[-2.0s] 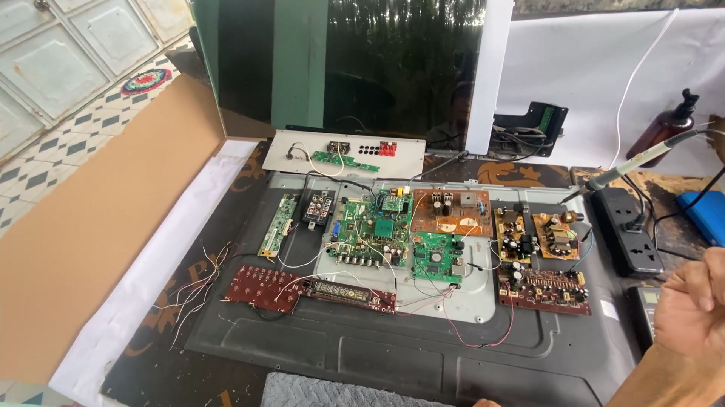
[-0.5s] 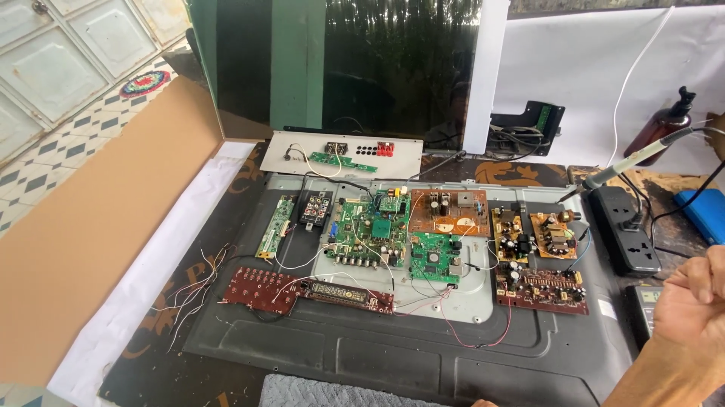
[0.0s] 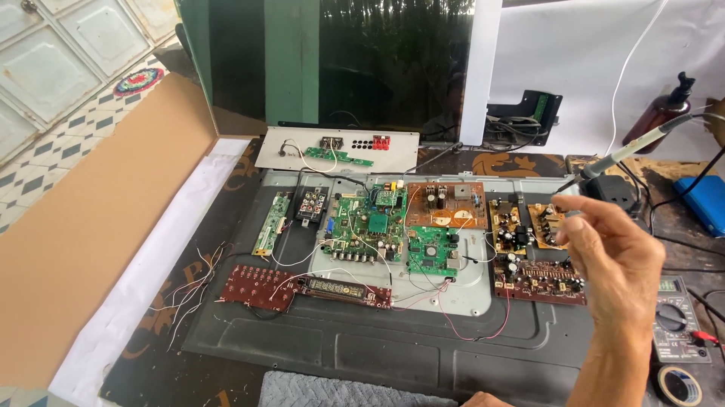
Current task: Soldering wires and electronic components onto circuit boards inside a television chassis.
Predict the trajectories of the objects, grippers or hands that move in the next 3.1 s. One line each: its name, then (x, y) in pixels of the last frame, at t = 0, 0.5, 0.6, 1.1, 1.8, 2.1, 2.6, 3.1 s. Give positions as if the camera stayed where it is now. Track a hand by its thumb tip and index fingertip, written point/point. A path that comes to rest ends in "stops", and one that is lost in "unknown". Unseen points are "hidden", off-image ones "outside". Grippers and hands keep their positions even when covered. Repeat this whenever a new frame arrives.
right hand: (569, 218)/(559, 200) (614, 204)/(615, 202) (592, 209)/(592, 208) (589, 220)/(588, 222) (683, 200)/(679, 205) outside outside outside

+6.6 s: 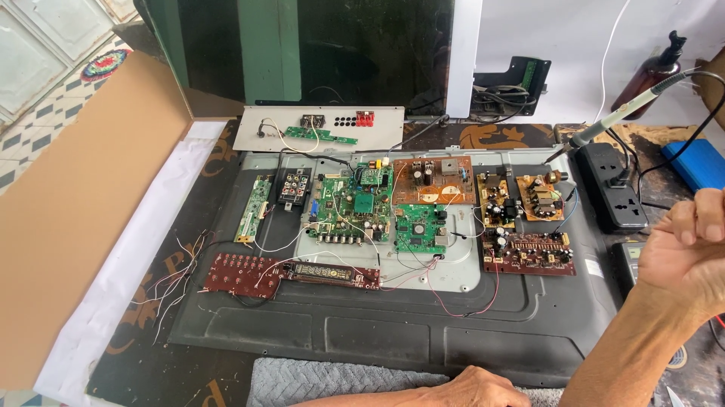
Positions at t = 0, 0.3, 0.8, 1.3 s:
right hand: outside outside (714, 207)/(717, 224) (640, 177)/(635, 181)

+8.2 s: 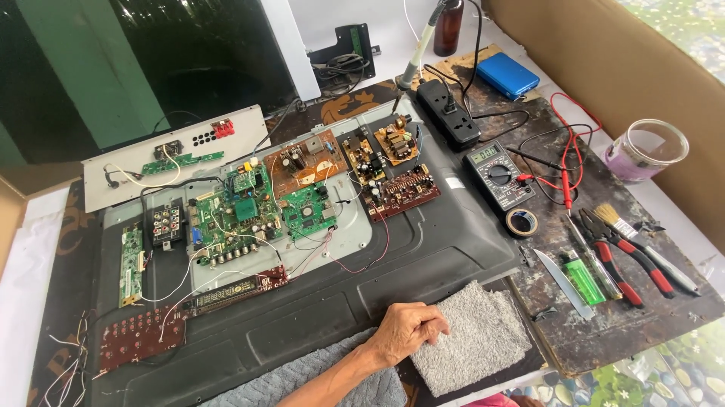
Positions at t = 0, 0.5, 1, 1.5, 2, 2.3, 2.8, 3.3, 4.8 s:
thin blue wire with black tip: (420, 140) (420, 140) (420, 140) (420, 140) (420, 140) (420, 140) (420, 140) (420, 140) (417, 158)

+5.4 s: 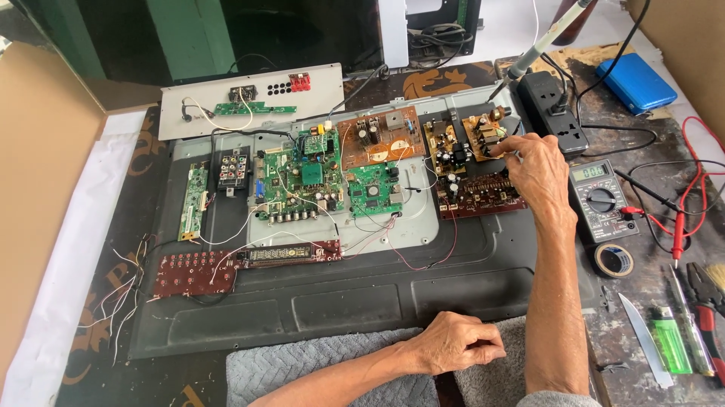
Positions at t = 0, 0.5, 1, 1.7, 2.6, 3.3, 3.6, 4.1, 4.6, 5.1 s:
right hand: (515, 160)/(494, 156) (517, 161)/(498, 157) (504, 152)/(498, 143) (489, 165)/(480, 141) (490, 158)/(484, 142) (491, 155)/(489, 137) (490, 155)/(489, 135) (491, 157)/(486, 139) (495, 154)/(481, 137) (492, 156)/(483, 146)

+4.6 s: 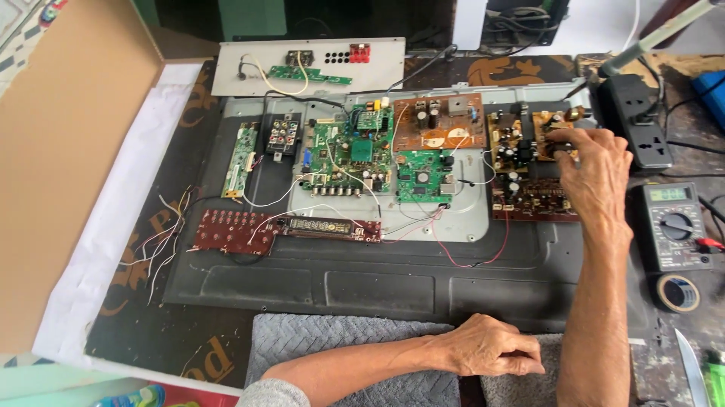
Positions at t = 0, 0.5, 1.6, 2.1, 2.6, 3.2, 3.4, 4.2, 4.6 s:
thin blue wire with black tip: hidden (553, 165) (566, 161) (578, 163) (574, 161) (587, 157) stops
right hand: (563, 157)/(550, 137) (558, 160)/(549, 147) (568, 143)/(567, 143) (579, 144)/(582, 147) (569, 139)/(573, 144) (610, 118)/(598, 130) (592, 127)/(594, 129) (592, 128)/(595, 126) (587, 130)/(586, 129)

